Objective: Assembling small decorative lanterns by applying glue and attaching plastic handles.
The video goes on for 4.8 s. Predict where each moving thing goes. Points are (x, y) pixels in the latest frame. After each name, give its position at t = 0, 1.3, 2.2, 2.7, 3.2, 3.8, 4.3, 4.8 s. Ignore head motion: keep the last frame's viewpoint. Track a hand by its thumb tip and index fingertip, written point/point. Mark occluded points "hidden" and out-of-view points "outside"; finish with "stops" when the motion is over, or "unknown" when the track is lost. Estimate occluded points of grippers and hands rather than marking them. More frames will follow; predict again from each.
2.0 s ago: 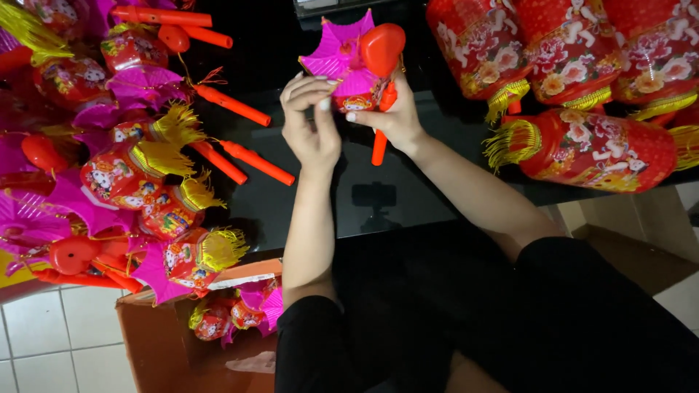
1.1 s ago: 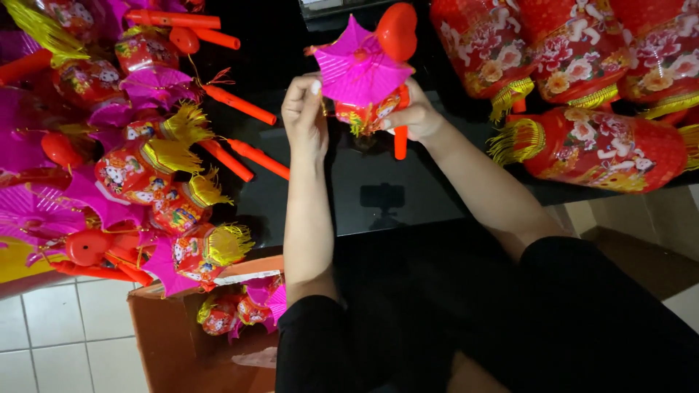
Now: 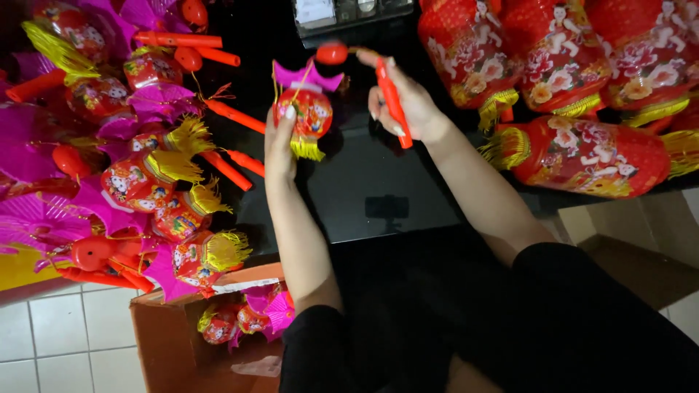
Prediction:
small red lantern with magenta roof: (305, 111) (295, 145) (346, 95) (330, 136) (325, 152) (307, 123) (284, 108) (284, 108)
orange-red plastic handle tube: (395, 110) (400, 139) (398, 143) (410, 119) (396, 123) (407, 109) (395, 132) (385, 116)
left hand: (292, 111)/(290, 96) (375, 111)/(383, 90) (367, 115)/(339, 87) (312, 121)/(305, 116) (283, 102)/(272, 109) (406, 123)/(392, 121) (379, 119)/(385, 96) (363, 112)/(362, 93)
right hand: (391, 64)/(360, 61) (385, 114)/(369, 116) (389, 155)/(384, 128) (417, 110)/(394, 96) (392, 103)/(382, 105) (408, 90)/(397, 103) (392, 119)/(375, 127) (378, 123)/(372, 107)

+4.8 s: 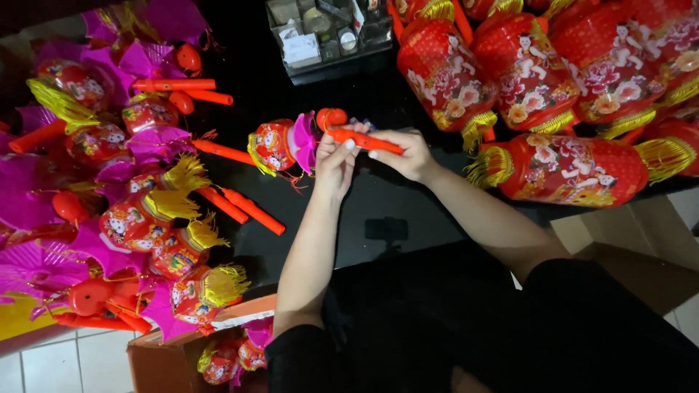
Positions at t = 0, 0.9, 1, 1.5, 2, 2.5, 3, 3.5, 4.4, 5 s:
orange-red plastic handle tube: (375, 143) (371, 132) (370, 133) (375, 134) (369, 135) (367, 131) (364, 133) (371, 125) (362, 132) (360, 129)
left hand: (354, 141)/(351, 123) (347, 136)/(345, 122) (347, 136)/(344, 122) (349, 137)/(346, 122) (345, 136)/(340, 119) (342, 134)/(339, 119) (339, 133)/(338, 119) (340, 132)/(337, 117) (338, 130)/(339, 119) (342, 131)/(352, 128)
right hand: (369, 151)/(362, 136) (391, 125)/(394, 150) (388, 132)/(394, 148) (405, 113)/(398, 142) (388, 123)/(388, 150) (395, 123)/(380, 114) (389, 130)/(391, 104) (386, 130)/(394, 106) (385, 127)/(379, 127) (367, 145)/(363, 127)

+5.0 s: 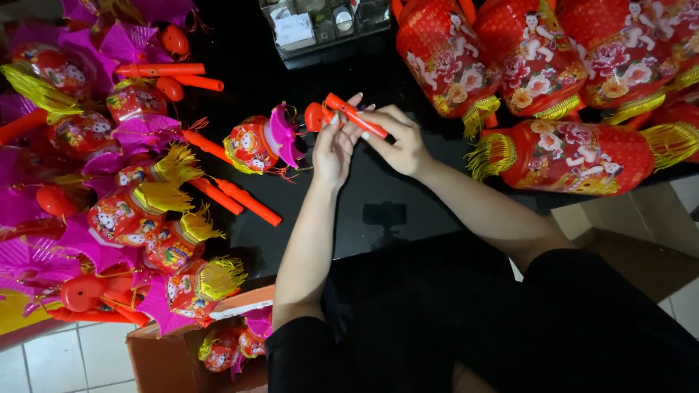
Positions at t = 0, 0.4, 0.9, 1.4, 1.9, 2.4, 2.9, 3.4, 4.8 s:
orange-red plastic handle tube: (356, 116) (336, 128) (341, 129) (337, 129) (343, 131) (341, 131) (352, 133) (363, 126) (362, 125)
blue and white battery: hidden (360, 116) (362, 122) (367, 115) (363, 127) (372, 109) (377, 120) (388, 108) hidden
left hand: (338, 118)/(348, 115) (319, 117)/(329, 125) (329, 115)/(335, 124) (326, 116)/(330, 125) (331, 120)/(336, 130) (329, 116)/(335, 125) (348, 124)/(354, 130) (365, 135)/(371, 136) (362, 134)/(368, 136)
right hand: (364, 133)/(359, 115) (365, 135)/(360, 107) (368, 130)/(375, 123) (376, 120)/(380, 110) (371, 133)/(376, 123) (382, 115)/(386, 108) (372, 131)/(366, 103) (387, 113)/(394, 88) (389, 111)/(378, 102)

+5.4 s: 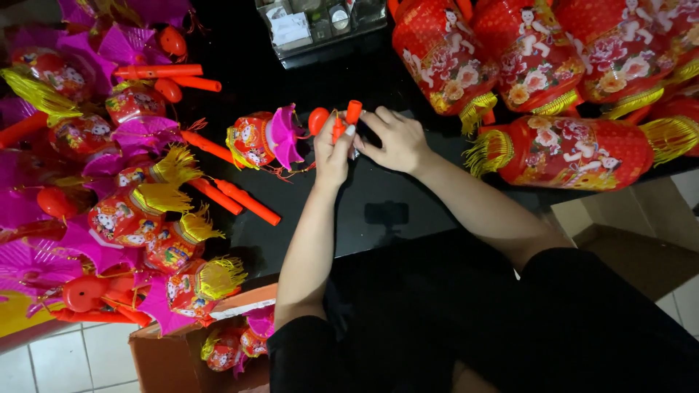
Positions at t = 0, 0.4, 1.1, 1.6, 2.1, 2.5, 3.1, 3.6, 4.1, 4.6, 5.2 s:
orange-red plastic handle tube: (351, 120) (344, 126) (321, 126) (329, 126) (343, 126) (350, 120) (364, 124) (362, 122) (371, 121) (366, 131) (371, 128)
blue and white battery: (354, 153) (350, 156) (344, 160) (358, 134) (381, 96) (370, 118) (384, 101) (369, 106) hidden hidden hidden
left hand: (353, 127)/(359, 122) (344, 124)/(353, 118) (309, 119)/(321, 120) (320, 117)/(329, 123) (339, 120)/(348, 117) (348, 121)/(356, 124) (363, 131)/(365, 138) (355, 127)/(363, 131) (321, 118)/(338, 121) (352, 118)/(354, 112) (351, 118)/(347, 115)
right hand: (355, 143)/(359, 116) (354, 155)/(353, 135) (333, 175)/(339, 150) (353, 142)/(345, 131) (393, 91)/(384, 85) (375, 108)/(367, 106) (397, 93)/(387, 90) (365, 126)/(365, 92) (381, 105)/(366, 100) (359, 137)/(367, 120) (359, 135)/(367, 114)

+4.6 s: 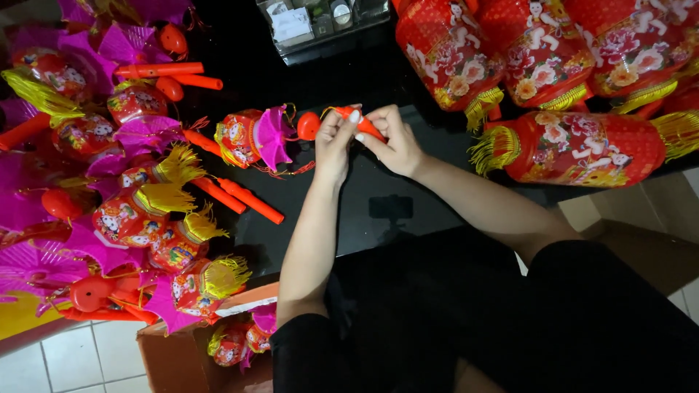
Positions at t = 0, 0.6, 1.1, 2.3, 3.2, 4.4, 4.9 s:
orange-red plastic handle tube: (369, 129) (375, 126) (371, 124) (369, 128) (368, 125) (384, 144) (386, 145)
left hand: (355, 116)/(357, 110) (354, 115)/(350, 113) (357, 114)/(346, 112) (360, 117)/(350, 102) (357, 119)/(354, 106) (358, 125)/(351, 101) (365, 128)/(358, 104)
right hand: (362, 135)/(370, 118) (362, 133)/(370, 112) (363, 127)/(363, 111) (363, 139)/(367, 122) (364, 135)/(364, 125) (371, 123)/(366, 138) (372, 126)/(363, 137)

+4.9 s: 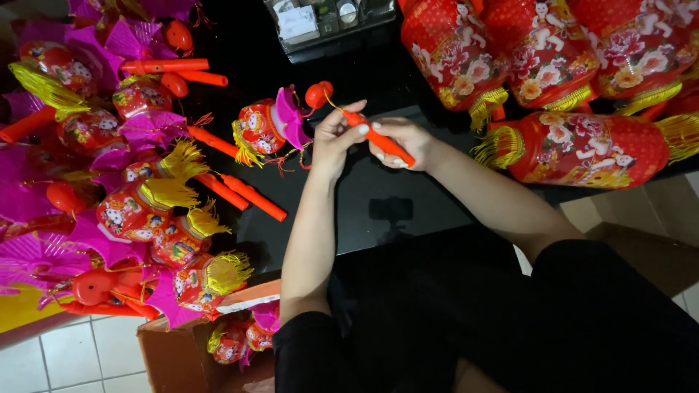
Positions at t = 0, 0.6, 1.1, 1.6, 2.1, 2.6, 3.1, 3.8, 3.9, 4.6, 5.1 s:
small red lantern with magenta roof: (265, 126) (265, 126) (265, 126) (265, 126) (265, 126) (306, 123) (362, 129) (396, 154) (398, 156) (382, 123) (361, 133)
orange-red plastic handle tube: (389, 144) (389, 142) (388, 144) (389, 142) (389, 142) (394, 132) (398, 127) (399, 139) (400, 141) (391, 130) (390, 129)
left hand: (368, 127)/(361, 104) (369, 129)/(361, 107) (362, 132)/(362, 104) (364, 126)/(362, 100) (362, 128)/(362, 95) (395, 169)/(400, 136) (339, 135)/(306, 91) (328, 147)/(336, 126) (330, 155)/(344, 130) (371, 157)/(345, 117) (367, 164)/(337, 122)
right hand: (375, 126)/(366, 136) (380, 126)/(366, 135) (380, 129)/(365, 136) (378, 122)/(373, 137) (379, 122)/(373, 136) (388, 113)/(373, 129) (391, 109)/(374, 118) (393, 121)/(372, 127) (396, 121)/(372, 127) (391, 116)/(380, 106) (380, 141)/(386, 129)

